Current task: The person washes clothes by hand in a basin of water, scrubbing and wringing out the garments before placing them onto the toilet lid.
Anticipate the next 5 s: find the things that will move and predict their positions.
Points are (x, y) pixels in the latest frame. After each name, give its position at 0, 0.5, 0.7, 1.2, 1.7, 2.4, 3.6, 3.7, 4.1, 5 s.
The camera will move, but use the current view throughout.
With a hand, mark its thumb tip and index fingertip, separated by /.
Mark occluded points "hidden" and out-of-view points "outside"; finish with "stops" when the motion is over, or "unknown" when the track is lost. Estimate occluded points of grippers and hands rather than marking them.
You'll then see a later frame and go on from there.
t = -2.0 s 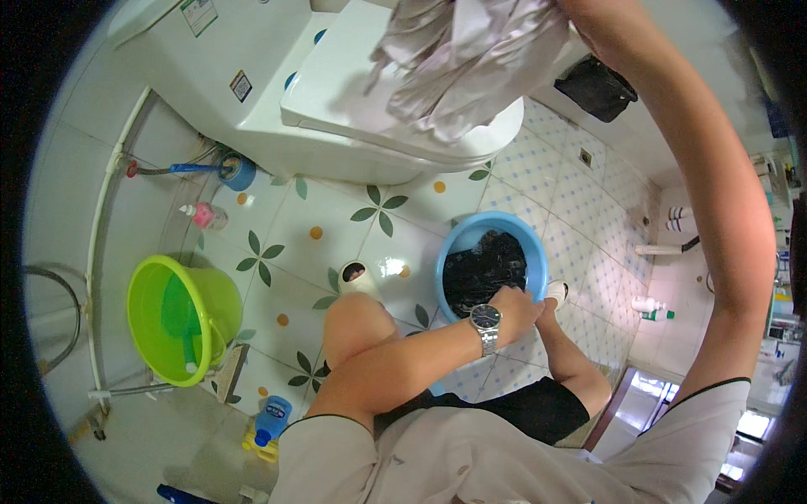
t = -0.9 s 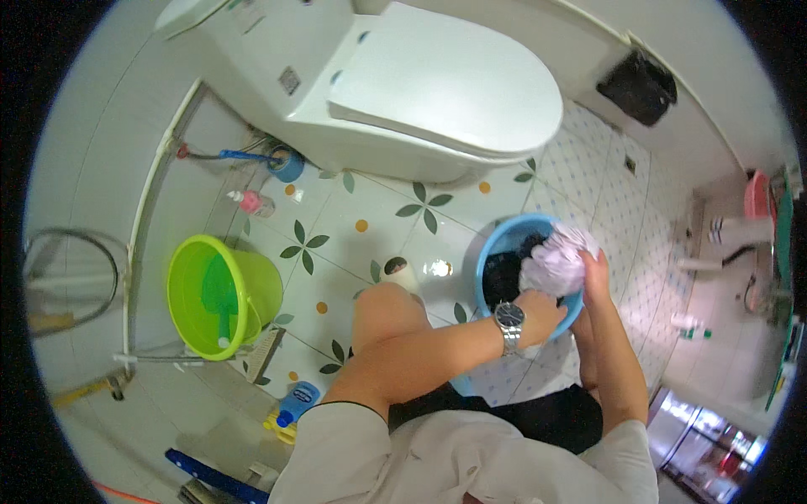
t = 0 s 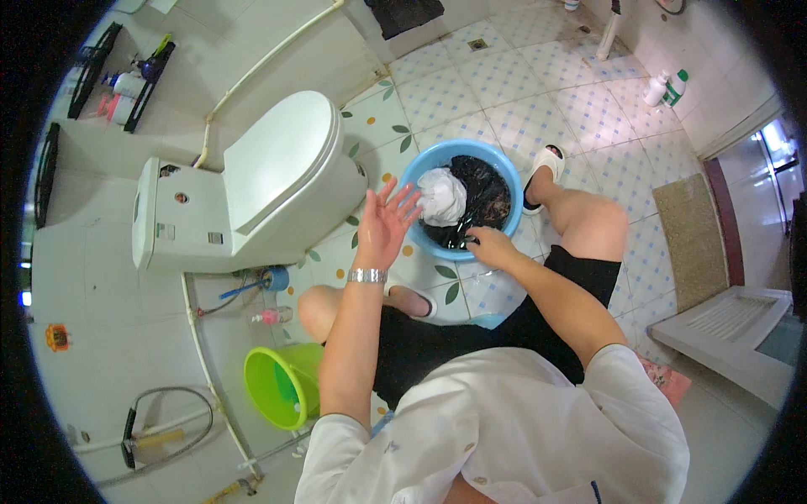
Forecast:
left hand: (375, 191)/(400, 182) (355, 202)/(398, 174) (402, 217)/(411, 208) (449, 260)/(450, 255) (472, 240)/(471, 236) (445, 238)/(449, 219) (467, 216)/(474, 202) (467, 216)/(473, 203) (464, 218)/(470, 206) (471, 241)/(483, 227)
right hand: (467, 247)/(467, 235) (467, 254)/(464, 240) (467, 257)/(465, 244) (462, 259)/(458, 246) (483, 248)/(480, 243) (488, 259)/(487, 246) (498, 281)/(499, 271) (494, 289)/(496, 277) stops

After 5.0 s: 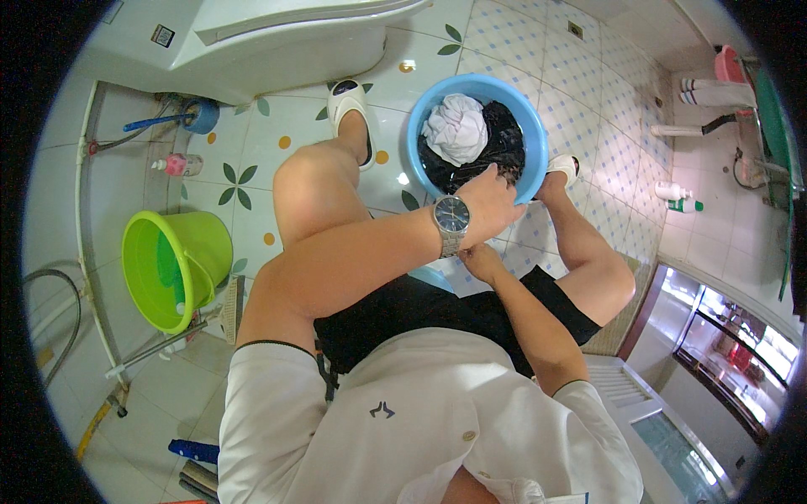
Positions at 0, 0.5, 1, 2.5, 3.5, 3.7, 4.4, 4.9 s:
white garment: (455, 129) (455, 129) (455, 129) (484, 151) (466, 144) (470, 139) (461, 134) (462, 119)
right hand: (457, 253)/(461, 243) (454, 250)/(454, 237) (479, 187)/(488, 168) (478, 170)/(483, 157) (467, 149)/(480, 139) (450, 160)/(461, 139) (453, 167)/(457, 147) (469, 120)/(465, 122)

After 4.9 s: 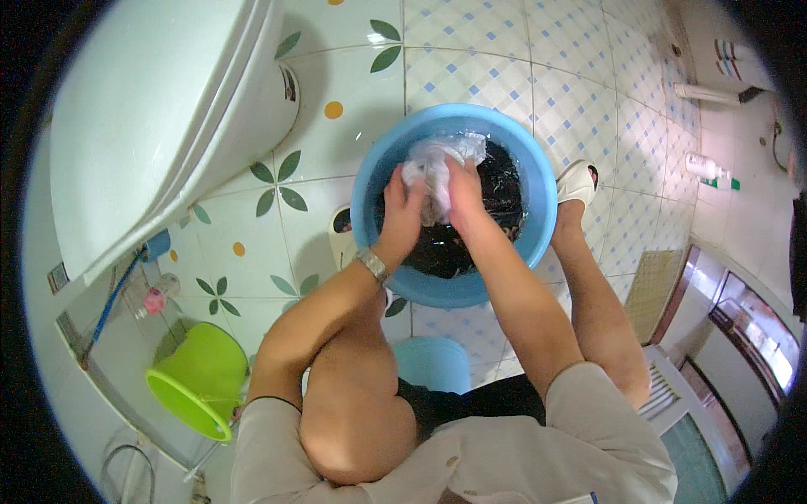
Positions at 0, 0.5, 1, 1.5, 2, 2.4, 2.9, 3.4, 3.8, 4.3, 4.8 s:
white garment: (435, 174) (441, 189) (428, 185) (426, 169) (421, 200) (433, 171) (432, 213) (451, 184) (457, 167) (442, 175) (465, 155)
left hand: (416, 173)/(421, 166) (429, 184)/(420, 174) (408, 168)/(437, 170) (423, 183)/(421, 181) (410, 169)/(442, 175) (433, 188)/(418, 178) (425, 175)/(435, 171) (441, 212)/(446, 183) (444, 211)/(448, 185) (441, 184)/(451, 179) (437, 203)/(447, 178)
right hand: (447, 167)/(443, 164) (444, 159)/(451, 143) (432, 181)/(436, 169) (442, 174)/(446, 145) (417, 211)/(421, 208) (440, 183)/(440, 157) (434, 203)/(434, 195) (446, 179)/(444, 149) (464, 155)/(465, 135) (452, 166)/(460, 167) (447, 195)/(446, 158)

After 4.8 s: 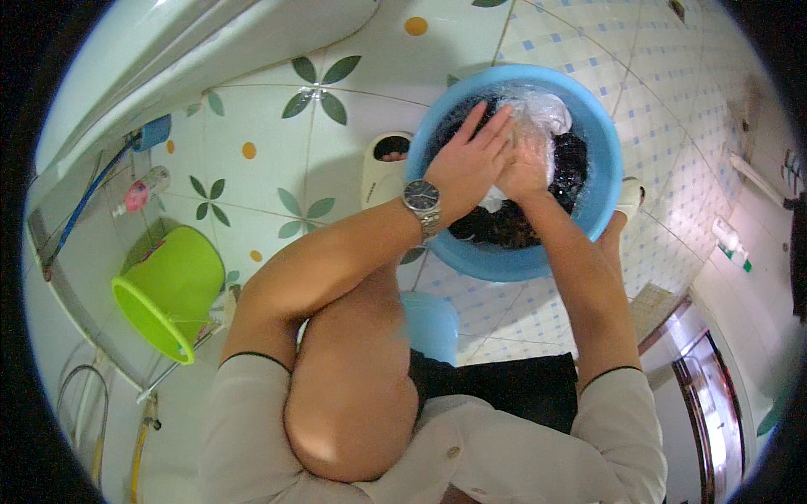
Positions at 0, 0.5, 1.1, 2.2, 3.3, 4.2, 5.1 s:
white garment: (536, 126) (537, 123) (525, 131) (513, 149) (512, 138) (546, 217) (581, 331)
left hand: (496, 165)/(512, 142) (514, 170)/(531, 145) (489, 160)/(506, 134) (479, 167)/(482, 153) (490, 215)/(501, 200) (494, 211)/(516, 202) (575, 257)/(609, 204)
right hand: (494, 157)/(504, 120) (495, 152)/(506, 118) (508, 132)/(517, 108) (521, 141)/(520, 123) (522, 176)/(528, 154) (596, 316)/(595, 297) (649, 362)/(673, 321)

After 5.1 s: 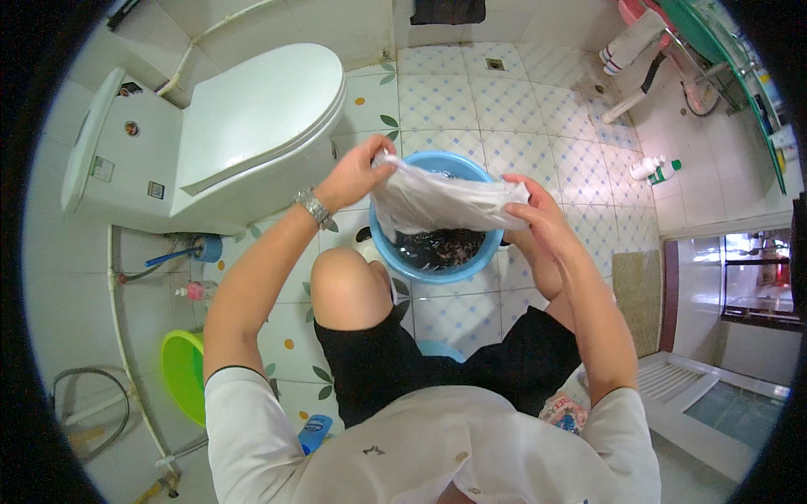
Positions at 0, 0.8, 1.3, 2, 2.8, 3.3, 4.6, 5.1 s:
white garment: (441, 202) (471, 91) (443, 198) (432, 208) (430, 189) (442, 149) (435, 190) (436, 197)
left hand: (393, 164)/(393, 147) outside (414, 178)/(409, 175) (423, 216)/(418, 209) (412, 160)/(415, 166) (407, 104)/(412, 105) (413, 169)/(416, 174) (438, 180)/(442, 176)
right hand: (510, 198)/(504, 174) outside (474, 174)/(477, 174) (432, 214)/(434, 207) (456, 171)/(455, 173) (487, 111)/(479, 111) (462, 173)/(457, 181) (444, 206)/(437, 185)

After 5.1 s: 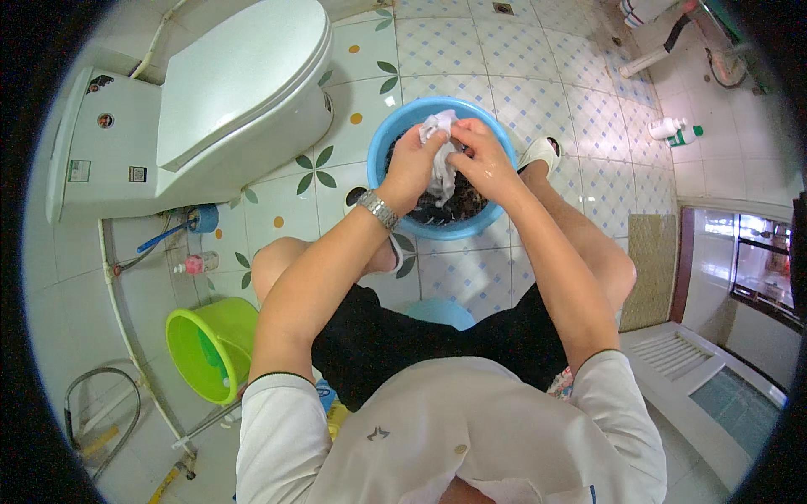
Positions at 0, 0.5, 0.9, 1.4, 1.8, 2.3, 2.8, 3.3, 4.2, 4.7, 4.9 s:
white garment: (441, 151) (439, 103) (412, 160) (427, 152) (423, 130) (424, 173) (422, 159) (447, 152) (467, 81) (439, 96) (455, 110)
left hand: (443, 133)/(448, 128) (421, 76)/(434, 63) (366, 110)/(370, 106) (406, 155)/(396, 137) (402, 207)/(403, 172) (411, 228)/(426, 181) (419, 217)/(429, 178) (415, 182)/(408, 128) (489, 119)/(485, 104) (414, 70)/(449, 60) (420, 77)/(460, 69)
right hand: (450, 162)/(442, 137) (408, 163)/(415, 132) (433, 220)/(439, 198) (432, 152)/(437, 128) (444, 145)/(445, 125) (443, 187)/(442, 176) (439, 168)/(440, 153) (457, 135)/(463, 115) outside (456, 135)/(481, 101) (476, 114)/(471, 114)

